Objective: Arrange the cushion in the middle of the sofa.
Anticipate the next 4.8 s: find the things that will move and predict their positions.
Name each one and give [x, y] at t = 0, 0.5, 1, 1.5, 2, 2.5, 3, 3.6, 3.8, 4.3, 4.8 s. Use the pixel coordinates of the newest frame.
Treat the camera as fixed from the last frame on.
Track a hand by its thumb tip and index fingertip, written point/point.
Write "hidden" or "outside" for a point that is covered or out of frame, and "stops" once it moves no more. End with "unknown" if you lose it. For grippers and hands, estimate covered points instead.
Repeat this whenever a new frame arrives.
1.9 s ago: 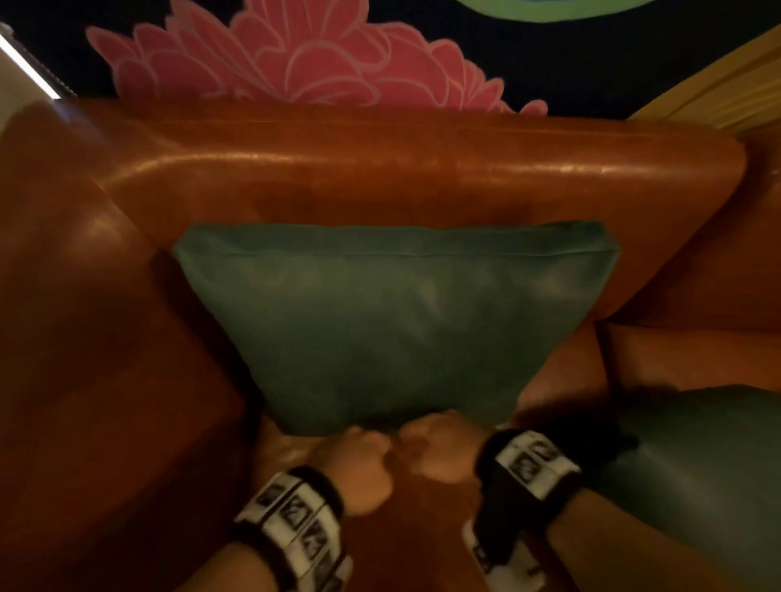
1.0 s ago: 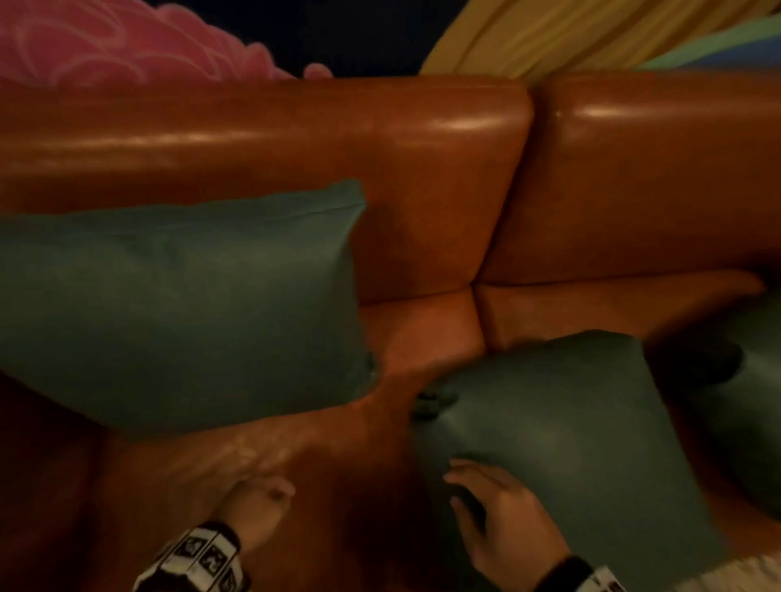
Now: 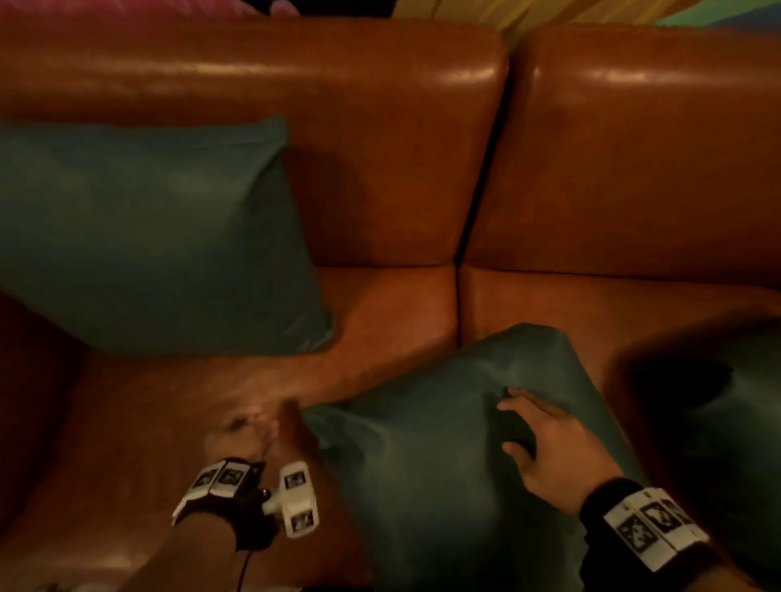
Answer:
dark green square cushion: [476, 476] [401, 482] [353, 476] [431, 468] [497, 452] [487, 466] [490, 455] [491, 468] [487, 482] [470, 508] [452, 514]
left hand: [264, 425]/[268, 413] [318, 415]/[320, 422] [327, 401]/[324, 408] [294, 378]/[291, 362] [522, 530]/[460, 419] [517, 545]/[453, 425] [520, 530]/[453, 421] [505, 506]/[448, 415] [335, 587]/[305, 585] outside outside
right hand: [506, 447]/[494, 404] [498, 446]/[486, 403] [492, 442]/[480, 402] [487, 447]/[480, 405] [556, 333]/[541, 332] [529, 374]/[515, 369] [544, 326]/[541, 330] [594, 316]/[589, 301] [534, 415]/[521, 387] [466, 585]/[440, 486] [468, 575]/[446, 481]

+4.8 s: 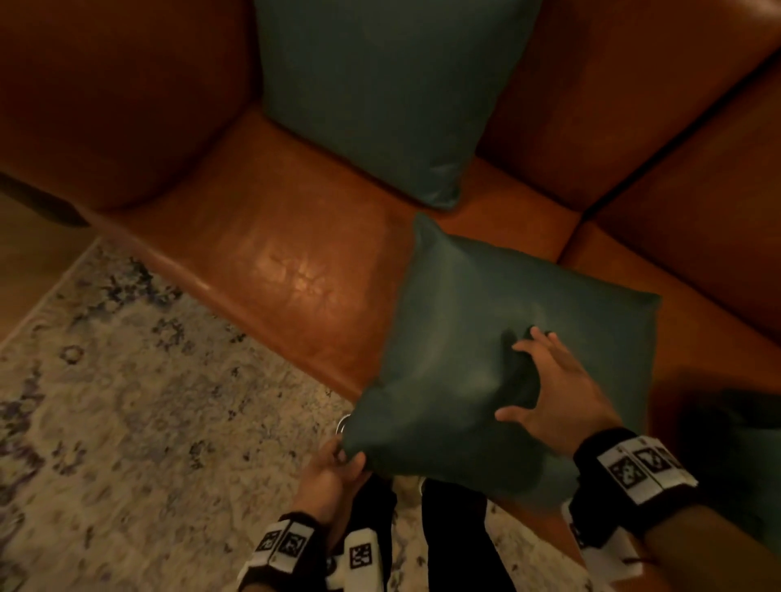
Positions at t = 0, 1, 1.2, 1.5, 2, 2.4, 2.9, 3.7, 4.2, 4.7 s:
dark green square cushion: [506, 366] [529, 388] [533, 383] [556, 394] [566, 389] [543, 377] [540, 380] [548, 389] [612, 435] [587, 412]
left hand: [365, 453]/[366, 436] [332, 473]/[335, 477] [309, 434]/[315, 442] [352, 406]/[334, 372] [543, 424]/[559, 345] [533, 412]/[549, 338] [530, 420]/[544, 346] [530, 418]/[547, 344] [583, 483]/[597, 415] [564, 352]/[582, 319]
right hand: [495, 414]/[511, 344] [509, 421]/[520, 349] [513, 418]/[527, 344] [528, 427]/[534, 368] [579, 512]/[585, 502] [560, 483]/[557, 475] [565, 537]/[561, 533] [588, 492]/[582, 487] [685, 571]/[684, 564] [609, 436]/[647, 372]

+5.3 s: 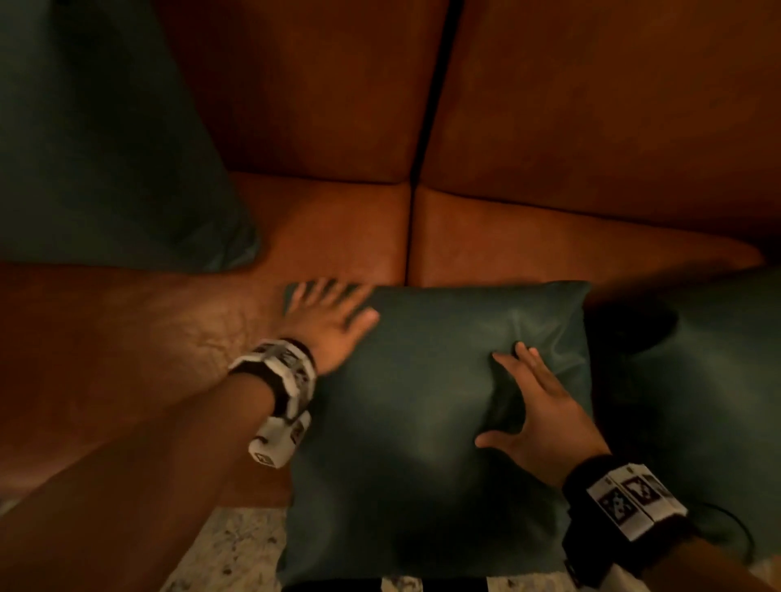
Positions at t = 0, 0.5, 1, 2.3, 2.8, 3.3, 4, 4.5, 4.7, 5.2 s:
dark green square cushion: [437, 421] [435, 422] [447, 433] [464, 436] [426, 395] [424, 379] [423, 369] [434, 368] [435, 375] [432, 397]
left hand: [375, 321]/[373, 289] [406, 379]/[398, 327] [452, 424]/[434, 367] [337, 375]/[305, 356] [423, 389]/[394, 328] [435, 373]/[408, 318] [420, 374]/[393, 321] [420, 376]/[398, 321] [418, 374]/[398, 318] [348, 460]/[364, 454]
right hand: [476, 441]/[492, 351] [435, 411]/[457, 319] [439, 378]/[450, 310] [534, 338]/[563, 305] [488, 293]/[518, 251] [521, 257]/[540, 233] [492, 368]/[524, 324] [577, 470]/[578, 467] [548, 428]/[578, 409] [541, 501]/[531, 490]

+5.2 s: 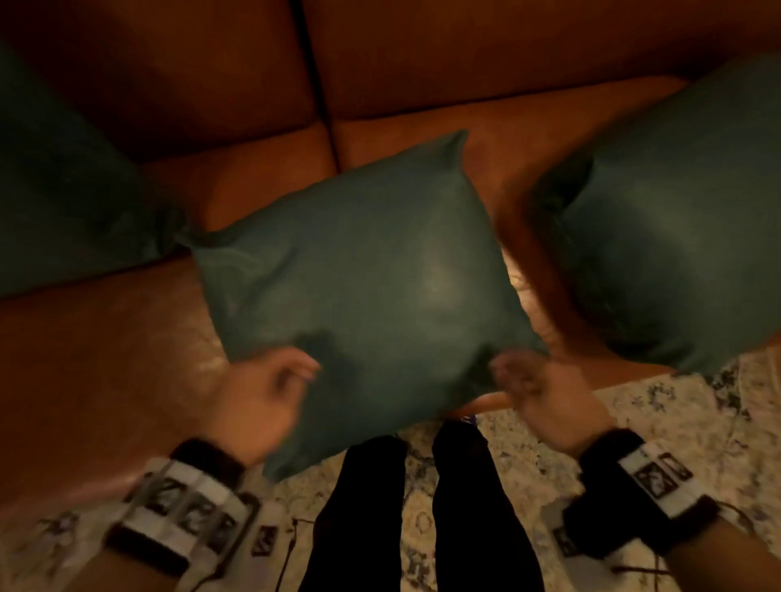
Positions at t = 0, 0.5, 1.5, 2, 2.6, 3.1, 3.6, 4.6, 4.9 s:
dark green square cushion: [366, 299] [367, 301] [371, 297] [371, 297] [371, 297] [370, 305] [335, 108] [390, 313] [390, 313]
left hand: [297, 369]/[320, 366] [301, 489]/[302, 482] [232, 373]/[310, 368] [155, 312]/[237, 276] [136, 211]/[179, 215] [192, 211]/[189, 237] outside [350, 305]/[334, 260] [308, 245]/[286, 219]
right hand: [497, 365]/[490, 360] [519, 409]/[528, 406] [495, 253]/[457, 281] [476, 145]/[431, 181] [435, 90]/[421, 125] [441, 123]/[458, 139] outside [418, 303]/[420, 239] [395, 305]/[398, 237]

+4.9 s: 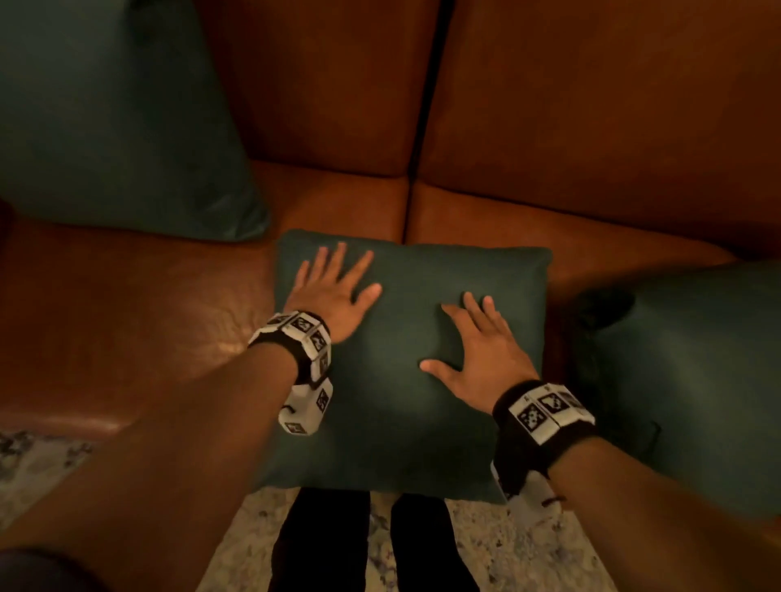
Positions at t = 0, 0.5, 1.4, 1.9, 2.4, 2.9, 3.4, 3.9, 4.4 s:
dark green square cushion: [409, 364] [404, 362] [396, 355] [405, 354] [393, 360] [399, 361] [415, 361] [411, 357] [414, 347]
left hand: [365, 279]/[353, 250] [304, 230]/[298, 244] [406, 329]/[416, 291] [397, 333]/[385, 284] [258, 430]/[264, 438] [240, 405]/[229, 408] [380, 350]/[372, 309] [382, 351]/[372, 310] [383, 345]/[375, 304]
right hand: [424, 360]/[445, 301] [429, 357]/[450, 301] [426, 340]/[445, 293] [424, 343]/[440, 272] [420, 349]/[438, 279] [423, 350]/[441, 280] [460, 285]/[473, 255] [419, 348]/[424, 296] [444, 370]/[479, 337]

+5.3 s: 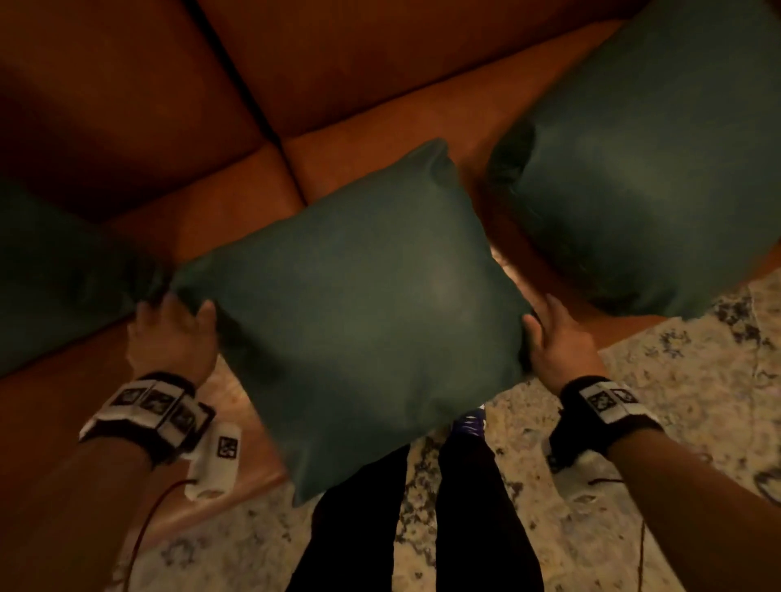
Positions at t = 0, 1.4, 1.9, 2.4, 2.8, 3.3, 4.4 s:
dark green square cushion: [360, 317] [369, 314] [369, 314] [369, 314] [366, 313] [187, 16] outside
left hand: [206, 305]/[183, 313] [367, 369]/[400, 397] [212, 293]/[285, 279] [137, 249]/[146, 254] [185, 258]/[187, 286] outside outside
right hand: [527, 314]/[543, 295] [427, 331]/[400, 354] [413, 181]/[378, 210] [439, 93]/[442, 117] [414, 132]/[440, 150] outside outside

